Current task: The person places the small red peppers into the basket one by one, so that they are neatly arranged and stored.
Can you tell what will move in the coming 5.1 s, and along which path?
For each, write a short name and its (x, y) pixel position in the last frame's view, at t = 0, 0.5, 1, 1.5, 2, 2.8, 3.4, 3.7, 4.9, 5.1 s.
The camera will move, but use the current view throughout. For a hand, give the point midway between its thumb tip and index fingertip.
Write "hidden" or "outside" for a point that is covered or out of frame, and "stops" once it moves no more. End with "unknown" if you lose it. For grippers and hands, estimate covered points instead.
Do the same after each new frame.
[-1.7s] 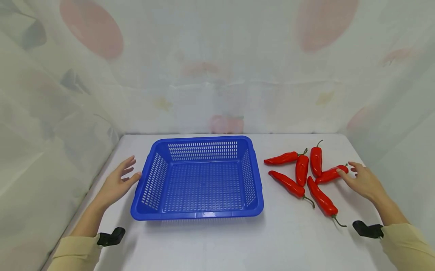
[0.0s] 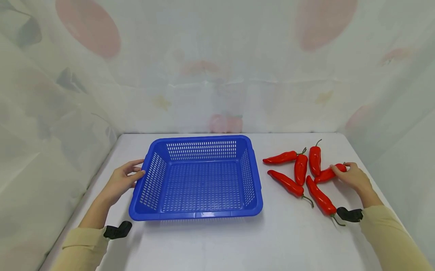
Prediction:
red chili pepper: (330, 173) (330, 174) (330, 175) (332, 175) (332, 175) (332, 175) (331, 168) (328, 164) (295, 143) (289, 142)
right hand: (338, 168) (336, 167) (333, 165) (332, 164) (333, 166) (332, 168) (330, 160) (326, 155) (292, 134) (285, 133)

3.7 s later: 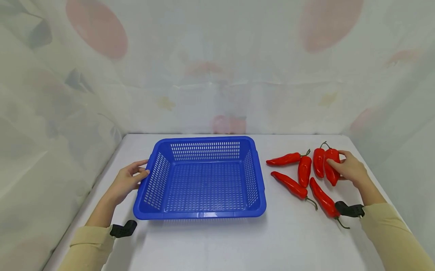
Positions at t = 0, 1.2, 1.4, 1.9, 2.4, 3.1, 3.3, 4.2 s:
red chili pepper: (332, 166) (299, 144) (292, 144) (275, 143) (259, 140) (233, 145) (226, 149) (200, 163)
right hand: (330, 157) (296, 135) (289, 135) (271, 133) (254, 130) (227, 135) (219, 139) (194, 153)

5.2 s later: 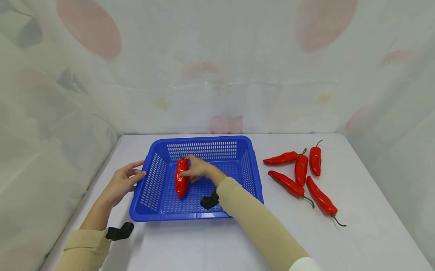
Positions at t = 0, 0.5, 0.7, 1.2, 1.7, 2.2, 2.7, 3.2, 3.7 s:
red chili pepper: (181, 178) (176, 184) (174, 186) (174, 188) (174, 187) (168, 187) stops
right hand: (177, 168) (172, 174) (170, 176) (170, 177) (169, 176) (169, 176) (170, 174) (173, 169) (179, 164)

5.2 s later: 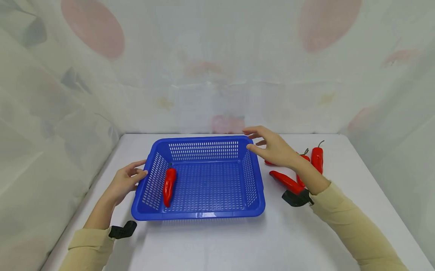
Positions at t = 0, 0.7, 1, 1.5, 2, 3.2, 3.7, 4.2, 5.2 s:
red chili pepper: (288, 183) (288, 183) (288, 183) (288, 183) (288, 183) (281, 186) (282, 186) (282, 186) (285, 169)
right hand: (241, 139) (268, 149) (274, 158) (284, 170) (289, 180) (280, 189) (280, 189) (280, 189) (285, 173)

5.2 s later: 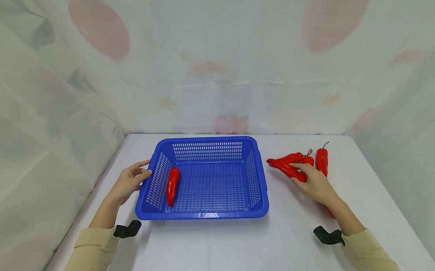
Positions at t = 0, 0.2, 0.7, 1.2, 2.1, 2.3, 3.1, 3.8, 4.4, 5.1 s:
red chili pepper: (288, 170) (289, 164) (283, 152) (272, 144) (242, 140) (236, 142) (212, 156) (202, 164) (197, 174) (194, 181)
right hand: (288, 174) (289, 167) (283, 154) (273, 147) (243, 142) (237, 143) (212, 157) (202, 164) (197, 173) (194, 180)

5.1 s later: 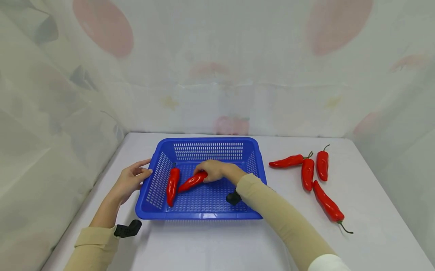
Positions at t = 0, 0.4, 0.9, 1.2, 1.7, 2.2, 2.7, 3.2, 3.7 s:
red chili pepper: (194, 181) (194, 181) (194, 180) (194, 180) (192, 181) (188, 182) (185, 184) stops
right hand: (194, 180) (194, 174) (199, 168) (198, 171) (194, 171) (189, 171) (184, 171) stops

